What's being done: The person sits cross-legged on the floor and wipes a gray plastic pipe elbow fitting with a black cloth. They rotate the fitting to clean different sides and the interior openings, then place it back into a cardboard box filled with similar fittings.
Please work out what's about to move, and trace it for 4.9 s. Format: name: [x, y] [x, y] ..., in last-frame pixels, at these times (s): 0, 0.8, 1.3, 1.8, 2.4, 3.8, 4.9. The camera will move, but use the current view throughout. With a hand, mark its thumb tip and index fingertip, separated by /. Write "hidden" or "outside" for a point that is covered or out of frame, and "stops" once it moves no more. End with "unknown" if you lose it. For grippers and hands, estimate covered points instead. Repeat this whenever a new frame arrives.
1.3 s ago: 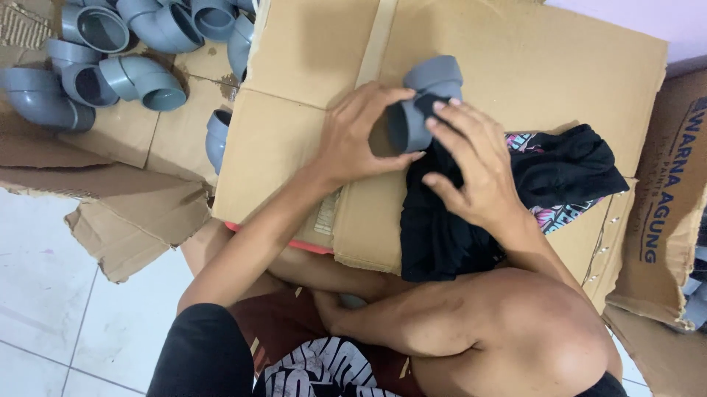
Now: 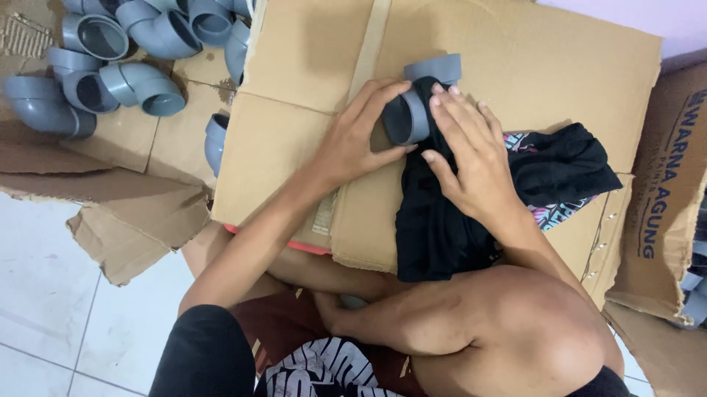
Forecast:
gray plastic pipe elbow: [423, 98] [421, 105] [430, 114] [432, 113] [413, 114] [403, 99] [408, 75]
black cloth with colorful print: [483, 196] [483, 199] [483, 199] [490, 190] [479, 215] [449, 212] [448, 192]
left hand: [412, 145]/[412, 87] [408, 152]/[411, 95] [410, 158]/[421, 104] [412, 156]/[421, 101] [407, 158]/[400, 100] [403, 145]/[385, 87] [400, 131]/[398, 58]
right hand: [416, 157]/[425, 106] [439, 132]/[439, 103] [451, 130]/[433, 117] [497, 101]/[511, 85] [433, 141]/[442, 89] [416, 124]/[433, 75] [423, 96]/[417, 72]

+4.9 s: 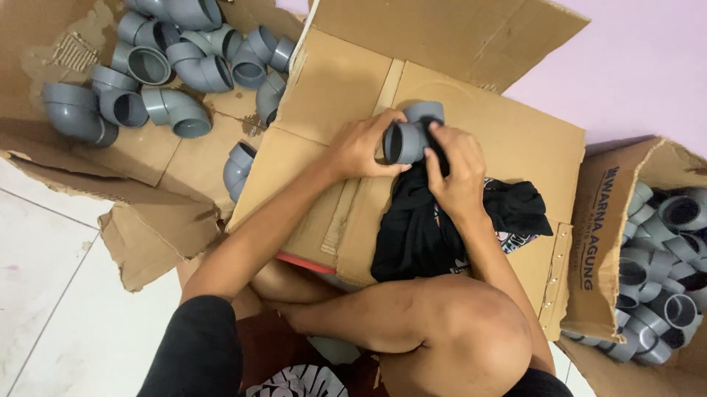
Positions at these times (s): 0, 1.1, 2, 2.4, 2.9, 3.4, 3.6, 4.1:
gray plastic pipe elbow: [413, 132] [408, 123] [410, 134] [409, 135] [410, 127] [409, 122] [405, 119] [403, 120]
left hand: [402, 174]/[407, 120] [406, 164]/[403, 110] [404, 167]/[409, 114] [403, 167]/[405, 115] [404, 162]/[401, 114] [409, 159]/[396, 117] [404, 149]/[388, 116] [402, 145]/[380, 120]
right hand: [427, 148]/[426, 130] [409, 172]/[403, 151] [433, 149]/[425, 132] [430, 150]/[423, 131] [433, 150]/[424, 131] [436, 149]/[429, 129] [425, 158]/[413, 142] [429, 153]/[423, 133]

